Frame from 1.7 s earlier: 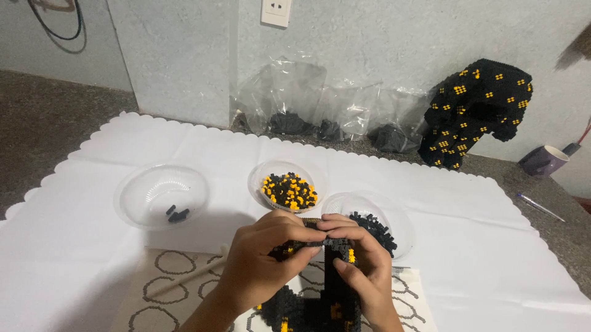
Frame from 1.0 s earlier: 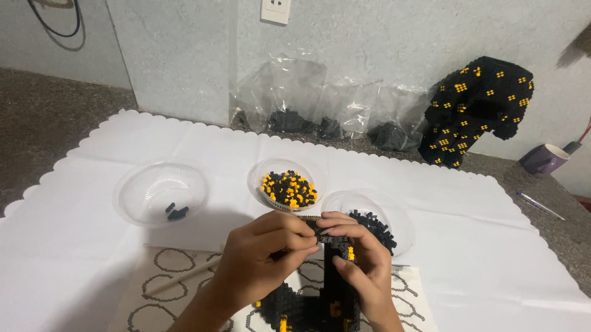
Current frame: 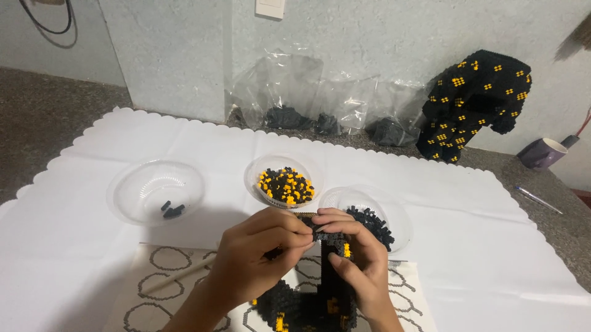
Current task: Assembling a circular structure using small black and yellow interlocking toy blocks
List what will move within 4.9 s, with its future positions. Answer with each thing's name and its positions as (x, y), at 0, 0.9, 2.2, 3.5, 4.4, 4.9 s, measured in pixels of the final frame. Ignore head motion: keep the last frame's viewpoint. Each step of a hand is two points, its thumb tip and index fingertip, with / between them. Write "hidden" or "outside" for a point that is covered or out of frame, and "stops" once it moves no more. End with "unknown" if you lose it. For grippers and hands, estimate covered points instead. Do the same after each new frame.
small white plastic hammer: (182, 272) (182, 272) (182, 272) (182, 272) (198, 240) (242, 258)
left hand: (309, 238)/(307, 246) (303, 239)/(305, 247) (309, 236)/(306, 235) (305, 256)/(316, 215) (187, 297)/(194, 277) unknown
right hand: (332, 256)/(324, 234) (330, 257)/(321, 234) (330, 256)/(319, 233) (332, 262)/(323, 239) (333, 267)/(314, 243) (336, 263)/(316, 240)

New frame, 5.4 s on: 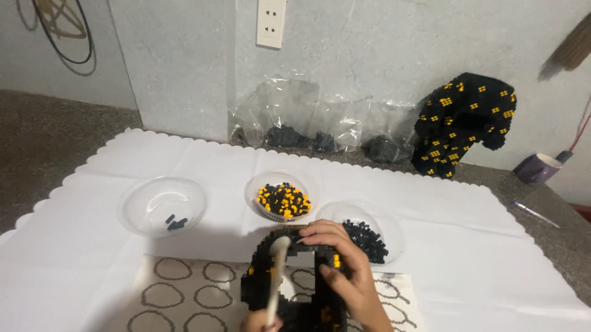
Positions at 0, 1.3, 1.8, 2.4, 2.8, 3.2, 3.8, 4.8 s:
small white plastic hammer: (275, 284) (280, 278) (208, 238) (188, 266) stops
left hand: (276, 321)/(283, 322) (260, 312)/(269, 315) (192, 265)/(193, 272) (222, 271)/(216, 238) (275, 258)/(286, 226) (289, 283)/(290, 224) (283, 280)/(287, 233) (277, 284)/(271, 230)
right hand: (321, 264)/(304, 246) (322, 262)/(306, 239) (320, 264)/(319, 212) (321, 270)/(309, 233) (321, 272)/(306, 239) (324, 264)/(309, 227) (347, 288)/(322, 229) (349, 281)/(327, 233)

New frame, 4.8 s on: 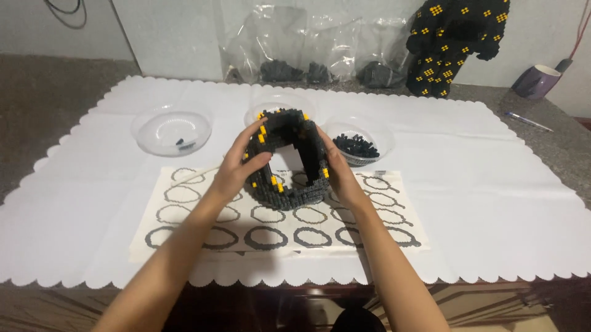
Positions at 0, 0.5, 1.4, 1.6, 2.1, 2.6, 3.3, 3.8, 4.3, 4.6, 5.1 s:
black and yellow block ring structure: (286, 160) (285, 164) (294, 170) (292, 169) (286, 170) (290, 165) (248, 127) (282, 135) (319, 129) (325, 126) (307, 142)
left hand: (270, 153)/(263, 118) (263, 159)/(259, 119) (280, 187)/(268, 121) (279, 188)/(267, 123) (281, 193)/(263, 126) (279, 179)/(264, 123) (227, 140)/(201, 101) (266, 163)/(228, 103) (270, 152)/(246, 110) (269, 153)/(257, 124) (258, 148)/(253, 121)
right hand: (333, 147)/(315, 124) (331, 145)/(304, 125) (351, 123)/(317, 125) (301, 141)/(302, 122) (265, 140)/(262, 123) (318, 117)/(312, 116) (303, 61)/(290, 87) (324, 128)/(306, 116) (356, 117)/(344, 122) (360, 109)/(357, 121) (334, 129)/(340, 116)

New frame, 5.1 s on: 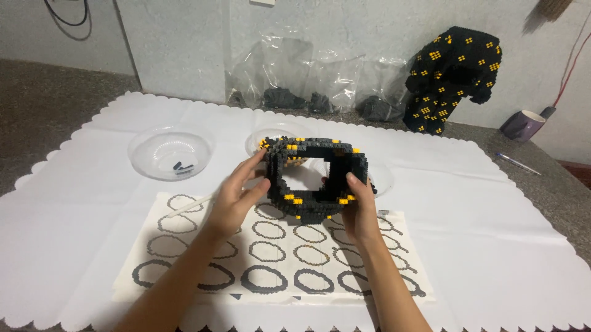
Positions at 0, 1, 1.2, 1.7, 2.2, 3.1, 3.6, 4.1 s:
black and yellow block ring structure: (317, 178) (319, 175) (318, 175) (302, 171) (305, 172) (289, 181) (284, 189) (285, 189)
left hand: (268, 183)/(263, 152) (277, 192)/(267, 153) (278, 193)/(267, 153) (268, 186)/(253, 148) (268, 189)/(255, 148) (258, 186)/(248, 150) (258, 188)/(248, 154) (261, 198)/(251, 156)
right hand: (348, 168)/(349, 151) (354, 159)/(342, 155) (353, 157)/(341, 155) (353, 173)/(339, 155) (354, 172)/(346, 146) (338, 180)/(329, 156) (348, 180)/(346, 173) (348, 188)/(343, 181)

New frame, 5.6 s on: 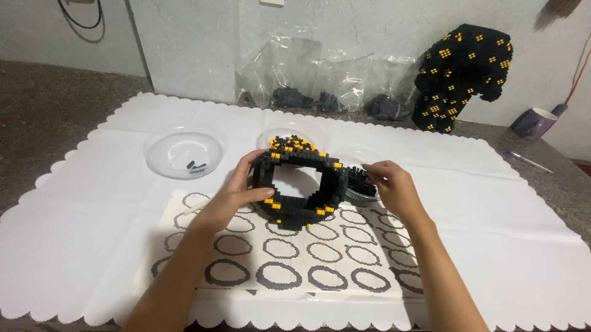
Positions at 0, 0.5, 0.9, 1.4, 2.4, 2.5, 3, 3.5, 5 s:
small black toy block: (367, 172) (359, 168) (335, 156) (330, 163) (305, 167) (305, 173) (304, 187) hidden hidden
left hand: (277, 196)/(266, 151) (280, 195)/(268, 150) (279, 190)/(269, 144) (326, 174)/(330, 157) (303, 172)/(307, 161) (304, 178)/(306, 169) (301, 190)/(304, 182) (322, 201)/(332, 199) (328, 199)/(331, 198)
right hand: (373, 176)/(364, 166) (366, 173)/(359, 161) (340, 162)/(341, 145) (331, 171)/(333, 149) (360, 156)/(358, 148) (367, 169)/(363, 162) (320, 236)/(347, 159) (310, 222)/(348, 158) (336, 194)/(341, 154)

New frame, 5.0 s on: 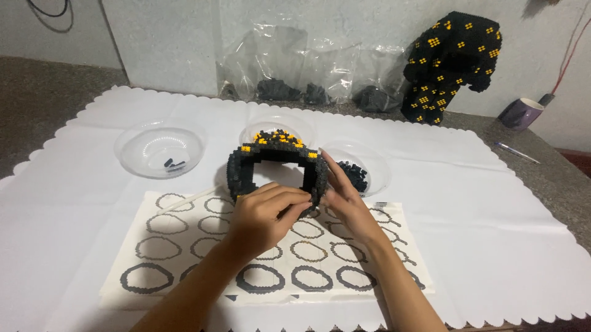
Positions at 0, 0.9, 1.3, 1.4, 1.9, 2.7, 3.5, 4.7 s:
small white plastic hammer: (189, 200) (189, 200) (189, 200) (189, 200) (189, 200) (189, 200) (189, 200) (188, 177)
left hand: (307, 200)/(310, 200) (309, 203)/(313, 203) (310, 202)/(314, 204) (310, 203)/(315, 203) (310, 201)/(312, 204) (309, 204)/(313, 206) (307, 208)/(314, 204) (172, 206)/(175, 211)
right hand: (316, 195)/(323, 150) (321, 184)/(323, 154) (321, 184)/(323, 155) (320, 184)/(323, 155) (320, 185)/(322, 155) (320, 185)/(322, 156) (320, 184)/(323, 156) (327, 182)/(326, 166)

